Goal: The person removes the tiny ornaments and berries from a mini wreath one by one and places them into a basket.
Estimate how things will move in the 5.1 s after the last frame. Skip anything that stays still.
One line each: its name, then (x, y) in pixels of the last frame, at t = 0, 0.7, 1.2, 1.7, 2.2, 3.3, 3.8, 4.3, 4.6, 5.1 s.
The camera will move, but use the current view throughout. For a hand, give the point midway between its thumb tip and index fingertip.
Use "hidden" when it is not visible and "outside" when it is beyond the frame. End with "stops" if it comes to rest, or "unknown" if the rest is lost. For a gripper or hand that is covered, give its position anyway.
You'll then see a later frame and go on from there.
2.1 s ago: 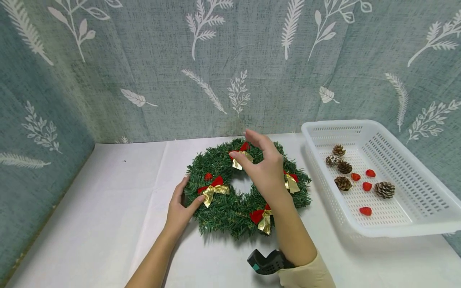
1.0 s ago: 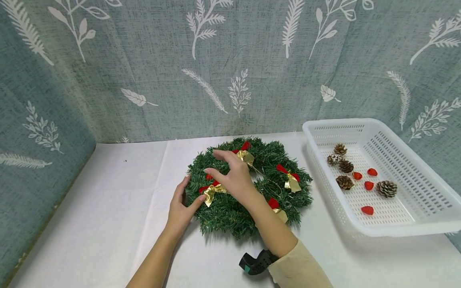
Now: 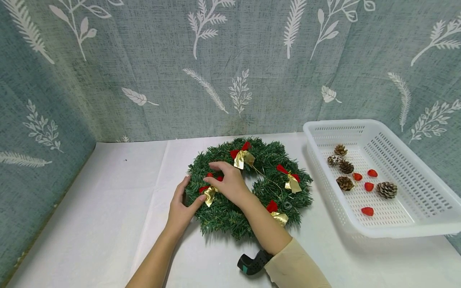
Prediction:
small red strawberry ornament: (210, 175) (210, 175) (211, 177) (210, 178) (211, 178) (212, 174) (213, 173) (214, 170) (213, 169) (216, 167)

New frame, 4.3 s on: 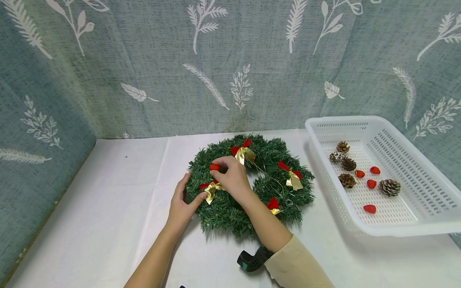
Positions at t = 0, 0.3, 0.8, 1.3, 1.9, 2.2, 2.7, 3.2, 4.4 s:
small red strawberry ornament: (215, 167) (213, 167) (216, 165) (221, 168) (248, 159) (254, 159) (268, 155) (284, 149) (322, 142)
right hand: (205, 167) (203, 166) (207, 164) (214, 169) (240, 160) (246, 160) (260, 155) (275, 149) (312, 142)

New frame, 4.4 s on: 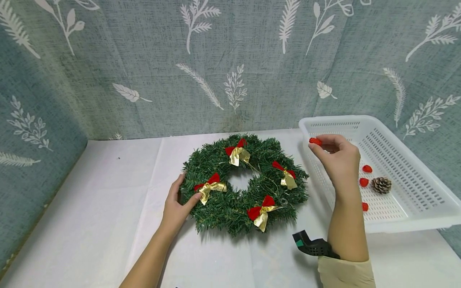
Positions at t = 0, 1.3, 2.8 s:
small red strawberry ornament: (316, 142) (352, 149) (339, 172)
right hand: (306, 141) (343, 148) (337, 142)

